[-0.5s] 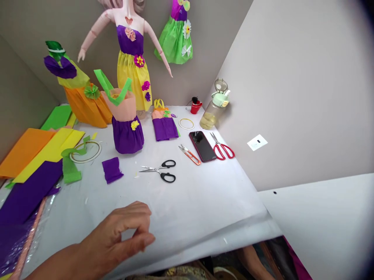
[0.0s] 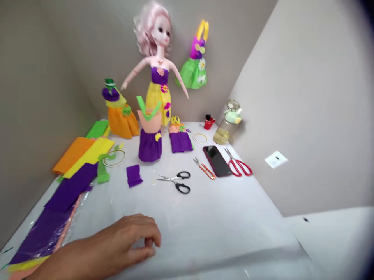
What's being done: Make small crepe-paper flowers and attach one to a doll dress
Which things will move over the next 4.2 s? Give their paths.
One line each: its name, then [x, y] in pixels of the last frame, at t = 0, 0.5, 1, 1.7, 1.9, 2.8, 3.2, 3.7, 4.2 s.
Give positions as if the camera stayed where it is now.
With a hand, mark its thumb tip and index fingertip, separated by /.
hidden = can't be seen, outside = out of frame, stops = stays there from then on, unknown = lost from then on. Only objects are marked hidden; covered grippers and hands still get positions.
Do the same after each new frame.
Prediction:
purple crepe-paper rectangle: [134, 176] [133, 174] [140, 171] [147, 173] [156, 179] [151, 174] [151, 175] stops
orange thread snips: [205, 169] [205, 169] [205, 169] [198, 164] [189, 176] [180, 182] [175, 181] stops
left hand: [150, 245]/[154, 251] [131, 175]/[131, 167] [138, 171]/[138, 172] [145, 170]/[145, 173] [151, 175]/[151, 179] [144, 171]/[145, 174] [145, 171]/[145, 174] [148, 173]/[150, 176] [148, 173]/[151, 175]

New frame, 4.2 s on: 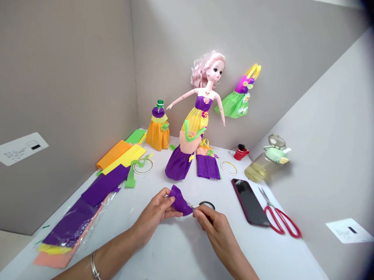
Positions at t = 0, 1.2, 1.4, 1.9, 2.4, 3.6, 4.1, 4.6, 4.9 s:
purple crepe-paper rectangle: [180, 201] [181, 202] [181, 203] [185, 213] [187, 214] [184, 215] [182, 218] [184, 219] [177, 209]
orange thread snips: [199, 213] [199, 211] [201, 209] [206, 204] [205, 212] [195, 208] [193, 212] [194, 211] [218, 202]
left hand: [177, 196]/[178, 199] [178, 196]/[176, 201] [178, 197]/[177, 201] [181, 204]/[176, 211] [186, 211]/[181, 214] [185, 208]/[184, 210] [186, 211]/[187, 212] [186, 212]/[186, 214] [180, 204]/[179, 203]
right hand: [194, 210]/[199, 224] [195, 207]/[198, 217] [197, 206]/[199, 215] [207, 201]/[205, 212] [195, 215]/[199, 219] [199, 209]/[190, 202] [189, 214]/[190, 224] [193, 210]/[194, 221] [211, 199]/[212, 201]

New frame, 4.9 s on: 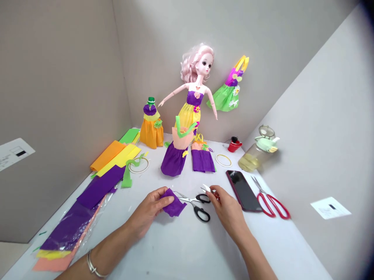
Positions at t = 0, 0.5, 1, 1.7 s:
purple crepe-paper rectangle: [173, 204] [177, 209] [174, 210] [177, 214]
orange thread snips: [213, 193] [186, 200] [185, 197] [183, 199]
left hand: [175, 198]/[176, 198] [177, 202]/[178, 203] [177, 202]/[179, 204] [181, 207]/[180, 210]
right hand: [206, 192]/[207, 193] [183, 203]/[188, 212] [182, 199]/[188, 209] [183, 194]/[189, 207]

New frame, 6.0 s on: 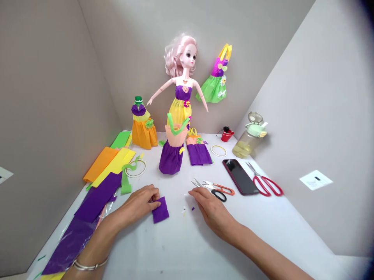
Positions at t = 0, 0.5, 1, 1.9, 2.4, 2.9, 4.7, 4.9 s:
purple crepe-paper rectangle: [160, 210] [161, 208] [163, 205] [163, 202] [163, 202] [163, 202] [170, 205] [168, 201]
left hand: [158, 203]/[155, 203] [159, 201]/[156, 204] [159, 200]/[156, 203] [159, 199]/[155, 202] [160, 199]/[156, 202] [161, 198]/[156, 201] [169, 198]/[166, 199] [168, 194]/[166, 193]
right hand: [200, 202]/[187, 196] [199, 216]/[188, 211] [191, 211]/[187, 214] [200, 223]/[187, 221] outside outside/[227, 264] unknown

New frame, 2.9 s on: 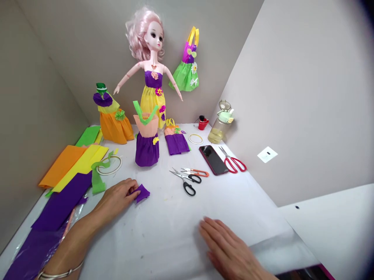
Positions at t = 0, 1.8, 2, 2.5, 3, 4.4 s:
purple crepe-paper rectangle: [141, 194] [146, 195] [145, 192] [145, 189] [142, 186] [146, 187]
left hand: [139, 190]/[133, 195] [145, 189]/[143, 190] [144, 185]/[143, 185] [140, 183]/[143, 177] [145, 200]/[147, 202] [143, 197]/[144, 202]

